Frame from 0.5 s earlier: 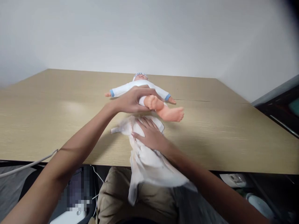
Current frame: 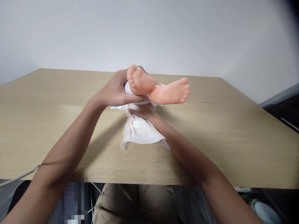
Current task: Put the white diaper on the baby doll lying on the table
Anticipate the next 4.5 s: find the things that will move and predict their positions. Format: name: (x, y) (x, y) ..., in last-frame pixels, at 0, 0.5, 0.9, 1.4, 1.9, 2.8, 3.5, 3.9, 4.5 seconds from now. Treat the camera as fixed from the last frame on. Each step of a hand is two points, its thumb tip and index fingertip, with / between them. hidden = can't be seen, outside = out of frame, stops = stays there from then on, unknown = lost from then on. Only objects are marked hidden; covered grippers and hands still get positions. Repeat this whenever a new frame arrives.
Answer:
baby doll in white outfit: (144, 90) (139, 101) stops
white diaper: (146, 148) (142, 132) (142, 132) (142, 132) (142, 131) (140, 99) (138, 104) (138, 104) (140, 107)
left hand: (149, 100)/(150, 88) (147, 131)/(152, 121) (121, 134)/(132, 133) (115, 134)/(129, 136) (131, 138)/(131, 133) (135, 85)/(129, 92) (129, 87)/(132, 93) (129, 86)/(127, 92) (154, 102)/(151, 95)

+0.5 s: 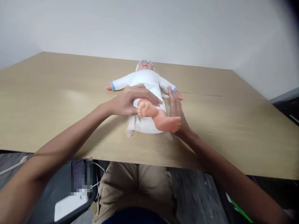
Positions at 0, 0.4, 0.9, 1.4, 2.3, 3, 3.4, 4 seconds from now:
white diaper: (147, 119) (147, 119) (147, 119) (147, 119) (146, 88) (144, 93) (143, 93) (146, 97)
left hand: (155, 116)/(159, 108) (127, 120)/(138, 120) (120, 121)/(134, 124) (136, 126)/(136, 121) (142, 73)/(135, 80) (136, 74)/(138, 82) (135, 74)/(133, 81) (160, 91)/(157, 84)
right hand: (158, 113)/(166, 90) (170, 119)/(159, 115) (172, 120)/(159, 120) (161, 128)/(154, 121) (154, 76)/(154, 82) (161, 84)/(164, 87) (166, 98)/(168, 97) (171, 93)/(174, 98)

